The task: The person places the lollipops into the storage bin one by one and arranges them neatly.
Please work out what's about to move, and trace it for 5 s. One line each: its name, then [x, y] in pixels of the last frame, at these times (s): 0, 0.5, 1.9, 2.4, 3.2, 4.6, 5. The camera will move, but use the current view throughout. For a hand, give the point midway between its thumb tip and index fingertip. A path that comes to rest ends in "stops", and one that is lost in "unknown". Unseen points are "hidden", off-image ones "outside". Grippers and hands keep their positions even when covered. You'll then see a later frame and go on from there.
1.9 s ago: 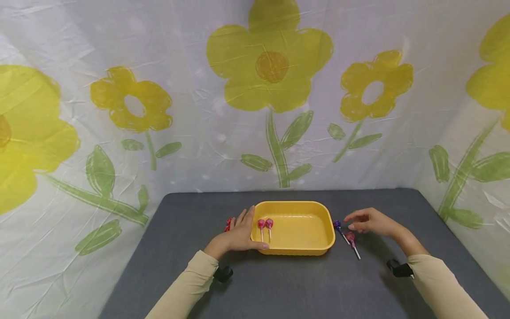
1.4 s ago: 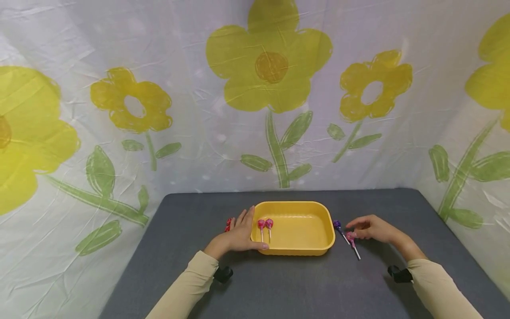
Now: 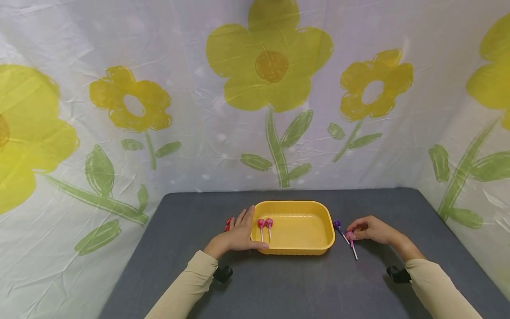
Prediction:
pink lollipop: [351, 240] [353, 238] [331, 216] [322, 214] [308, 212] [289, 214] [285, 218]
right hand: [343, 234] [344, 232] [323, 212] [314, 210] [300, 207] [282, 210] [278, 214]

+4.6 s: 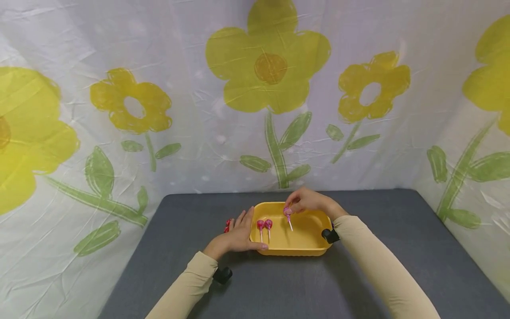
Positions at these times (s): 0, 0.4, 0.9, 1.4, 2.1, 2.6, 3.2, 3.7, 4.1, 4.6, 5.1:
pink lollipop: [288, 215] [284, 219] [279, 223] [279, 224] [277, 227] stops
right hand: [281, 211] [277, 215] [273, 219] [272, 220] [271, 223] [271, 223] [270, 221] [275, 218] [282, 212] [293, 206] [301, 204]

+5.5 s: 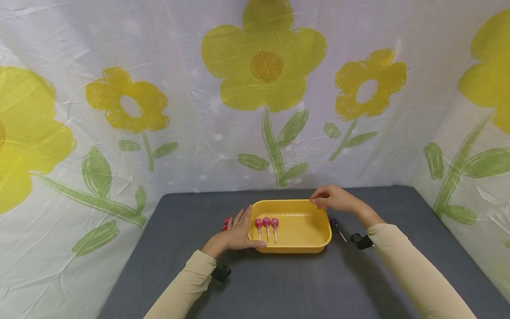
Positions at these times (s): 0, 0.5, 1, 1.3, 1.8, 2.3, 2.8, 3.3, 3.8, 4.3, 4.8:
purple lollipop: [336, 226] [336, 226] [336, 226] [336, 226] [336, 225] [337, 225] [338, 225] [340, 218] [337, 209] [326, 205] [316, 206]
right hand: [306, 202] [317, 202] [327, 210] [329, 216] [328, 220] [329, 220] [330, 219] [332, 212] [330, 203] [319, 200] [309, 202]

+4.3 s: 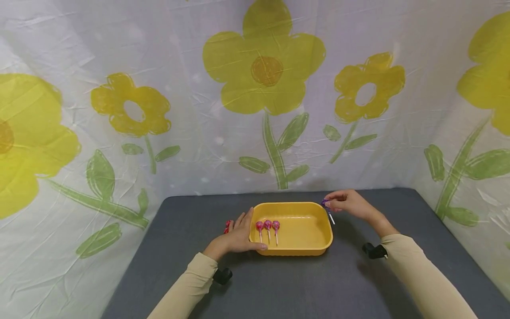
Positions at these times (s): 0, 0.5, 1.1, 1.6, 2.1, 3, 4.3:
purple lollipop: [326, 207] [317, 208] [306, 209] [298, 207] [289, 212] [285, 220] [286, 228]
right hand: [319, 202] [310, 204] [300, 204] [292, 203] [283, 206] [280, 217] [282, 224]

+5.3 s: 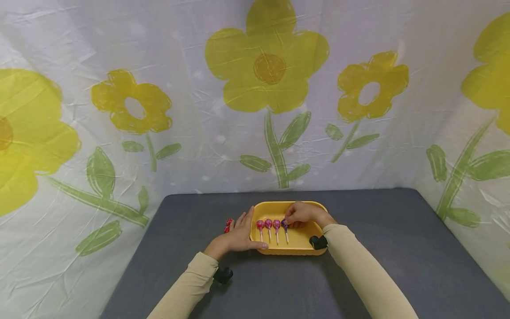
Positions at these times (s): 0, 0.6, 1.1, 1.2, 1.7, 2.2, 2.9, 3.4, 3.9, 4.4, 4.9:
right hand: [282, 223] [281, 223] [281, 223] [281, 223] [283, 223] [287, 217] [299, 210] [314, 216] [317, 222] stops

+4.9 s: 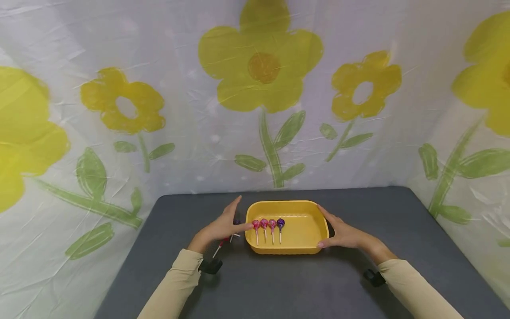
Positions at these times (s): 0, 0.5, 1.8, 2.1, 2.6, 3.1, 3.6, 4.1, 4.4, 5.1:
purple lollipop: [236, 225] [236, 225] [236, 223] [236, 220] [238, 211] [246, 202] [256, 199] [270, 197] [279, 200] [289, 208]
left hand: [242, 210] [225, 209] [235, 218] [233, 215] [234, 206] [242, 198] [252, 193] [266, 192] [274, 195] [284, 203]

